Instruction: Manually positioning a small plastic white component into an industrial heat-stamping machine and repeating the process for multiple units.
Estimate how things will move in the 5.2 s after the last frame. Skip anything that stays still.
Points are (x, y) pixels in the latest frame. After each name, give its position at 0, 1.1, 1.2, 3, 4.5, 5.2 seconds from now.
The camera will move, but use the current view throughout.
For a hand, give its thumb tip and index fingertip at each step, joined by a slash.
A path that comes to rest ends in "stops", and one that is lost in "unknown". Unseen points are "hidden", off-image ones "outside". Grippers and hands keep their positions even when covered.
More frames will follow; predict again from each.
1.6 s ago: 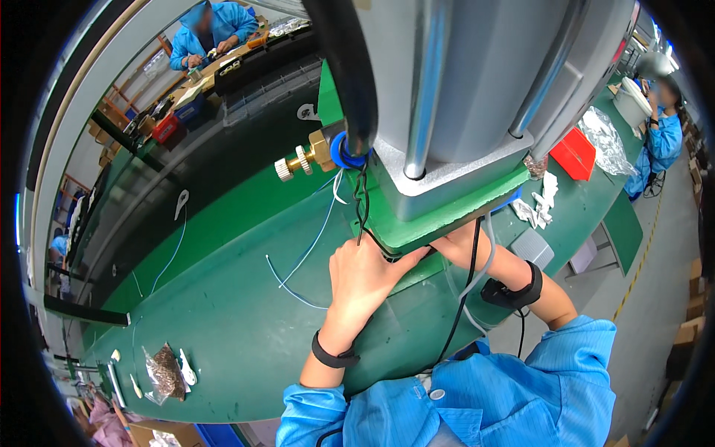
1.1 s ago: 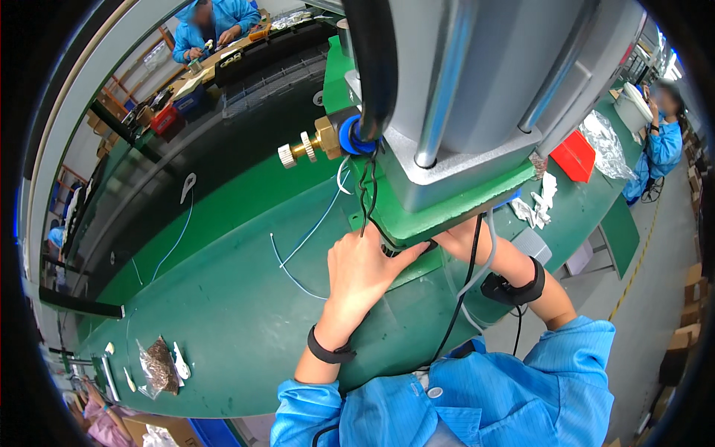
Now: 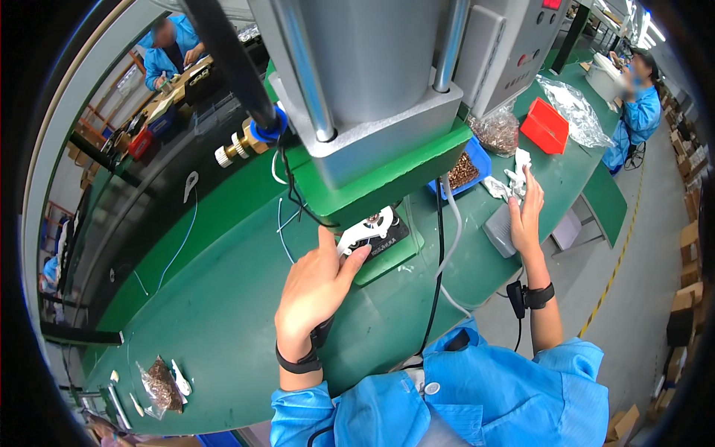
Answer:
white plastic component with wire: (369, 229) (358, 228) (356, 230) (264, 313) (187, 309) (187, 309)
left hand: (365, 249)/(339, 239) (350, 241)/(340, 254) (347, 240)/(340, 254) (205, 299)/(202, 302) unknown
right hand: (508, 199)/(526, 169) (500, 202)/(524, 168) (501, 202)/(524, 166) (447, 80)/(455, 70) unknown

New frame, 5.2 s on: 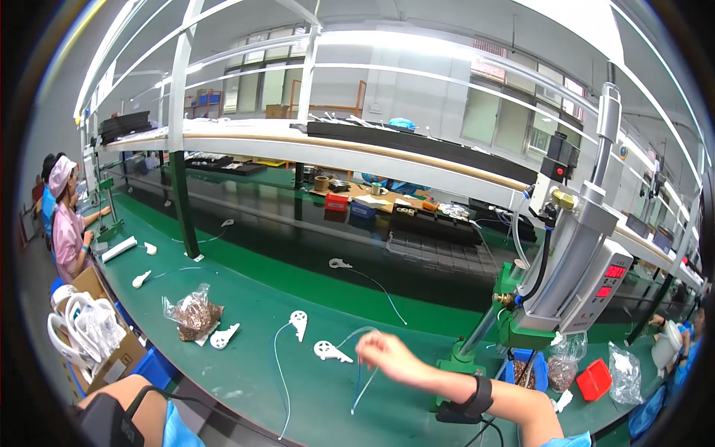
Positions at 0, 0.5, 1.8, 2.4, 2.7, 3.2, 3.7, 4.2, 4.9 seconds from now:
white plastic component with wire: (338, 264) (338, 264) (338, 264) (385, 294) (396, 300) (228, 229) (474, 359) (493, 359) hidden
left hand: (408, 381)/(434, 345) (459, 360)/(482, 326) (500, 317)/(518, 288) (407, 285)/(388, 273) (397, 302)/(392, 290) (237, 225)/(233, 215) (449, 383)/(450, 345) (482, 378)/(482, 356) (474, 386)/(469, 366)
right hand: (357, 347)/(356, 349) (456, 439)/(450, 412) (545, 442)/(549, 433) outside/(559, 443) (550, 437)/(557, 429) (523, 417)/(529, 405) (513, 391)/(514, 392) (520, 384)/(524, 383) (527, 375)/(528, 370)

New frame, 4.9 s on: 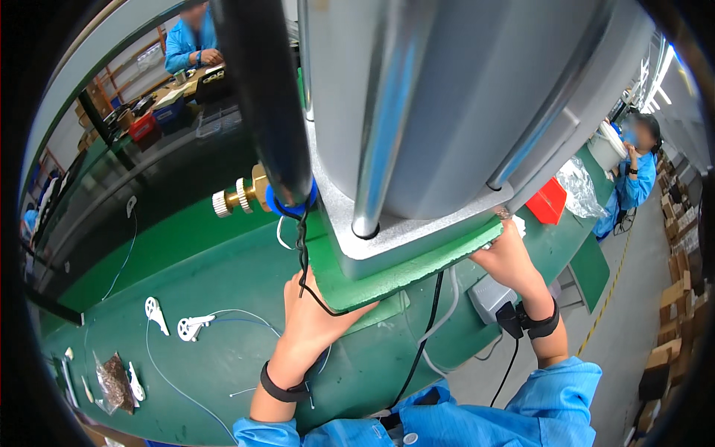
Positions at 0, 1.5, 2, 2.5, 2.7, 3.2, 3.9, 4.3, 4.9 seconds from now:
white plastic component with wire: hidden (346, 284) (350, 295) (174, 292) (217, 155) (251, 147) (251, 147) hidden hidden
white plastic component with wire: (131, 206) (131, 206) (131, 206) (131, 206) (131, 206) (190, 205) (254, 287) outside (355, 337)
left hand: (377, 292)/(352, 263) (370, 298)/(349, 272) (359, 287)/(345, 279) (229, 255)/(229, 239) (239, 167)/(218, 160) (227, 250)/(219, 253) (291, 276)/(258, 259) (343, 313)/(318, 263) (382, 288)/(362, 255)
right hand: (459, 245)/(456, 233) (495, 276)/(514, 247) (496, 270)/(509, 242) (490, 275)/(507, 245) (486, 274)/(503, 243) (482, 269)/(492, 236) (442, 217)/(442, 214) (460, 220)/(458, 209) (476, 242)/(474, 232)

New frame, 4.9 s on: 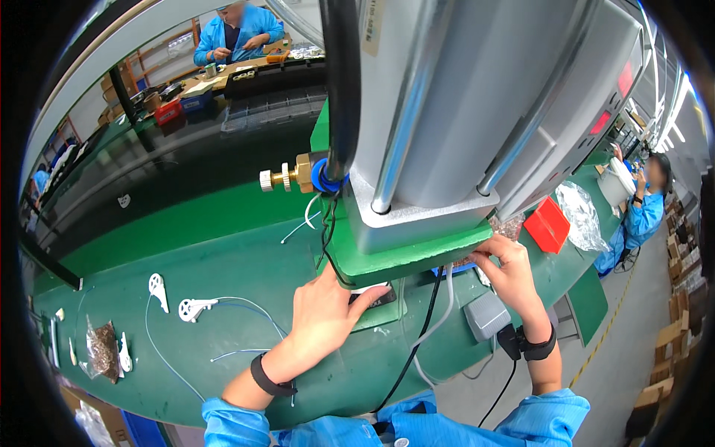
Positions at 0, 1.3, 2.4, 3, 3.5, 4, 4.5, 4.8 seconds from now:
white plastic component with wire: (364, 288) (324, 273) (326, 271) (330, 273) (330, 273) (331, 275) (333, 276) (321, 270)
left hand: (383, 290)/(369, 258) (380, 294)/(366, 257) (379, 294)/(365, 261) (383, 293)/(369, 264) (385, 292)/(371, 263) (385, 291)/(371, 263) (386, 293)/(370, 262) (357, 297)/(336, 263)
right hand: (475, 258)/(474, 249) (383, 274)/(375, 264) (376, 282)/(372, 270) (388, 271)/(382, 263) (387, 272)/(380, 262) (387, 275)/(380, 261) (396, 277)/(390, 260) (515, 276)/(535, 236)

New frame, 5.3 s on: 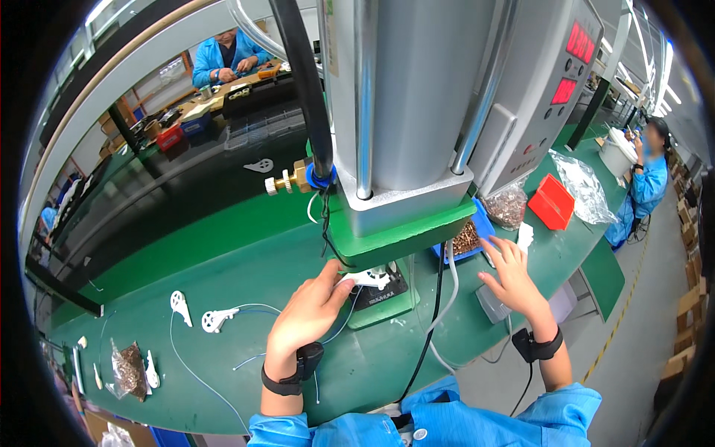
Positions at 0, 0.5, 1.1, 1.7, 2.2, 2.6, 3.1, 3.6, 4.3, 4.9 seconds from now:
white plastic component with wire: (368, 278) (377, 275) (307, 155) hidden hidden hidden hidden hidden hidden hidden
white plastic component with wire: (260, 167) (260, 167) (260, 167) (259, 170) (317, 292) (377, 272) (378, 274) (380, 277) (383, 281) (385, 283)
left hand: (351, 282)/(343, 276) (339, 260)/(349, 257) (295, 152)/(283, 134) (265, 169)/(260, 164) (335, 302)/(288, 263) (387, 282)/(374, 252) (387, 288)/(372, 251) (385, 290)/(370, 256) (394, 289)/(375, 267) (392, 291)/(375, 267)
right hand: (486, 275)/(489, 239) (453, 235)/(452, 231) (489, 252)/(486, 241) (477, 248)/(476, 239) (469, 254)/(468, 247) (485, 262)/(485, 254) (482, 265)/(482, 256) (422, 268)/(421, 259) (392, 265)/(389, 249) (390, 267)/(383, 253)

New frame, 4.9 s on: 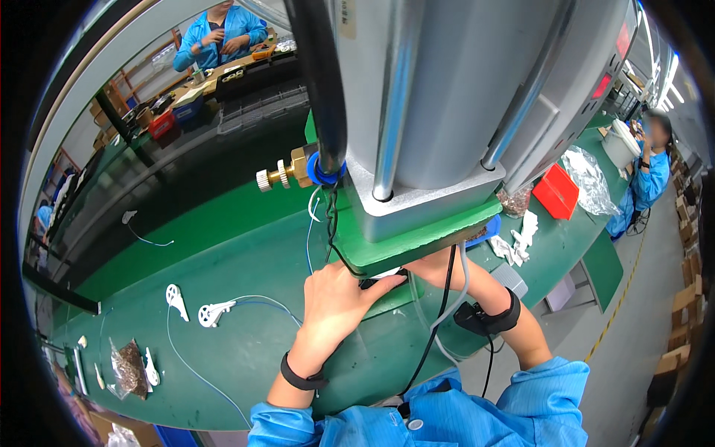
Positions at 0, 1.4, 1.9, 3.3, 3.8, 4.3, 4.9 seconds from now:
white plastic component with wire: (385, 274) (400, 259) (412, 241) (351, 140) hidden hidden hidden
white plastic component with wire: (128, 217) (128, 217) (128, 217) (186, 176) (261, 210) (300, 194) (278, 239)
left hand: (394, 283)/(375, 258) (383, 281)/(359, 271) (388, 265)/(369, 262) (272, 206)/(263, 204) (265, 257)/(258, 254) (304, 188)/(281, 186) (273, 239)/(278, 227)
right hand: (392, 258)/(384, 243) (507, 255)/(524, 226) (509, 246)/(505, 221) (513, 247)/(513, 243) (482, 247)/(481, 240) (491, 275)/(493, 269) (469, 263)/(475, 256)

